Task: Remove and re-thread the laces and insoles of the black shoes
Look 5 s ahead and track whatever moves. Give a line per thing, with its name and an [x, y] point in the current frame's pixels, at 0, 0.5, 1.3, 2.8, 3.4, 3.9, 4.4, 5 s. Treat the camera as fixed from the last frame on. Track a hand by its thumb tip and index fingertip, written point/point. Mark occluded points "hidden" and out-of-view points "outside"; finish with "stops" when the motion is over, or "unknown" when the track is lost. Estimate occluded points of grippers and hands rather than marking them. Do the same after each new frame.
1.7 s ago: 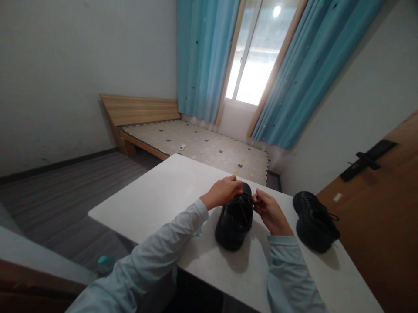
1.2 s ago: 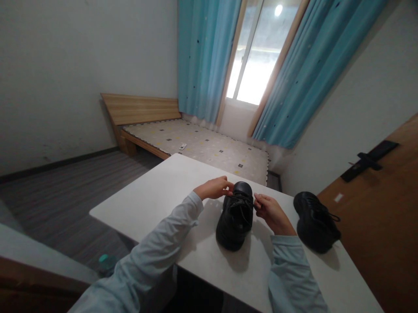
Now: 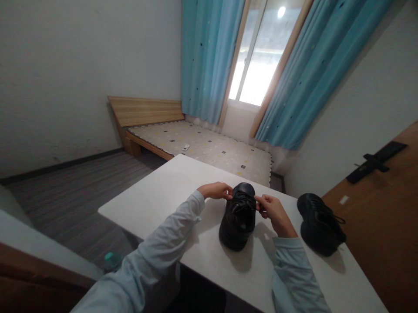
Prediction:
black shoelace: [244, 199] [245, 199] [240, 198] [239, 209] [240, 213] [260, 191] [248, 191] [243, 190]
left hand: [231, 199]/[229, 200] [234, 198]/[230, 199] [236, 197]/[230, 199] [248, 211]/[254, 196] [249, 213]/[254, 197] [250, 211]/[256, 200] [248, 192]/[244, 198] [243, 181]/[242, 187]
right hand: [253, 196]/[263, 205] [249, 205]/[252, 196] [243, 203]/[238, 203] [229, 222]/[221, 221] [236, 223]/[232, 225] [272, 178]/[271, 179] [248, 191]/[252, 195] [247, 193]/[246, 192]

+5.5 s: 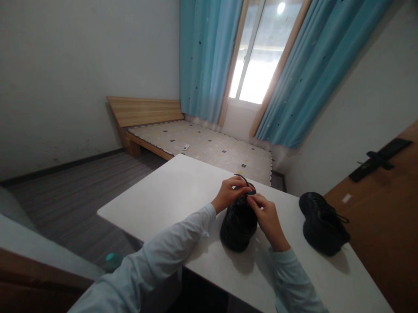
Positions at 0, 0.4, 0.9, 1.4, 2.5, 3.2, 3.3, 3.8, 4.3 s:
black shoelace: [248, 187] [250, 194] [255, 191] [256, 192] [255, 196] [253, 195] [252, 196] [250, 203] [248, 202]
left hand: [253, 188]/[253, 190] [255, 192]/[254, 191] [255, 192]/[251, 195] [256, 202]/[253, 195] [253, 197]/[250, 195] [243, 175]/[244, 186] [242, 174]/[243, 184] [238, 171]/[234, 180] [237, 172]/[230, 179]
right hand: [247, 197]/[242, 198] [251, 196]/[249, 198] [259, 194]/[258, 193] [258, 195]/[260, 193] [270, 195]/[270, 195] [278, 193]/[275, 197] [278, 193]/[276, 197] [282, 195]/[281, 198] [272, 196]/[274, 201]

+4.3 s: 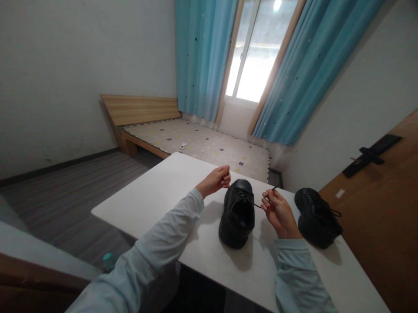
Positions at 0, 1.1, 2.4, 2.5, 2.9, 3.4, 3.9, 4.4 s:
left hand: [232, 167]/[226, 175] [241, 199]/[238, 195] [241, 197]/[239, 196] [240, 197]/[239, 196] [235, 192]/[239, 190] [236, 188]/[240, 191] [245, 190]/[243, 190] [245, 195]/[245, 194]
right hand: [267, 190]/[269, 195] [248, 205]/[254, 205] [255, 202]/[243, 200] [253, 199]/[242, 196] [250, 195]/[245, 192] [250, 195]/[244, 191] [249, 196]/[244, 193] [247, 197]/[242, 196]

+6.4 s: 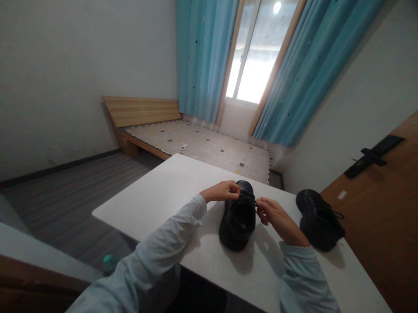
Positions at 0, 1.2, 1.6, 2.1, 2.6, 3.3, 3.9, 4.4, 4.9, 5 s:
black shoe: [238, 217] [238, 217] [238, 217] [238, 217] [238, 217] [239, 203] [247, 202] [283, 201] [291, 204] [291, 204]
black shoelace: [246, 197] [244, 200] [245, 200] [245, 198] [247, 199] [298, 191] stops
left hand: [237, 198]/[237, 199] [237, 201]/[230, 202] [238, 202]/[230, 202] [239, 189]/[232, 195] [236, 190]/[232, 191] [235, 187]/[236, 181] [228, 186]/[231, 184] [224, 188]/[225, 189] stops
right hand: [255, 201]/[258, 208] [255, 208]/[262, 217] [254, 209]/[263, 218] [253, 205]/[260, 212] [261, 200]/[263, 199] [230, 215]/[235, 207] [245, 208]/[249, 202] [283, 207]/[287, 202] [291, 209]/[296, 204] [292, 208]/[294, 201]

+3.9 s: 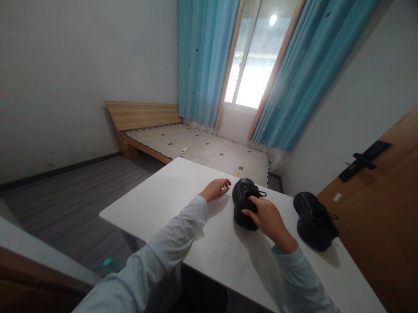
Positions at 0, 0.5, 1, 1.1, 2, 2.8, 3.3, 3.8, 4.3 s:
black shoe: [246, 203] [279, 202] [287, 205] [287, 206] [289, 203] [289, 203] [288, 205] [287, 206] [262, 201]
left hand: [228, 189]/[231, 187] [224, 191]/[226, 192] stops
right hand: [245, 209]/[248, 203] [279, 208]/[283, 203] [287, 210]/[291, 206] [288, 209]/[290, 203] [262, 212]/[257, 209] [277, 208]/[275, 204] [287, 207]/[293, 204] [288, 206]/[288, 205] [260, 208]/[259, 209]

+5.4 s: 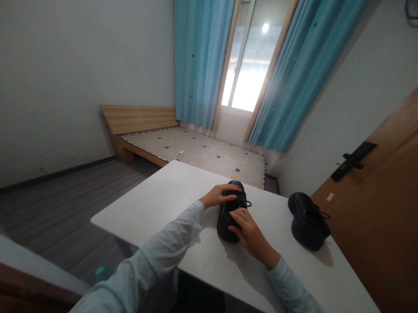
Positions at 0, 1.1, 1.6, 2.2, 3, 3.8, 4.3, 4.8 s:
black shoelace: [241, 200] [232, 194] [227, 187] [230, 198] stops
left hand: [237, 198]/[242, 191] [236, 193]/[235, 193] [220, 175]/[220, 177] [219, 173]/[218, 174] [233, 186]/[236, 188] [234, 202]/[235, 196] stops
right hand: [230, 225]/[225, 215] [235, 208]/[235, 191] [235, 210]/[235, 193] [239, 207]/[237, 200] [242, 206]/[241, 206] [239, 203]/[235, 199] [238, 203]/[233, 200] [238, 203]/[233, 205]

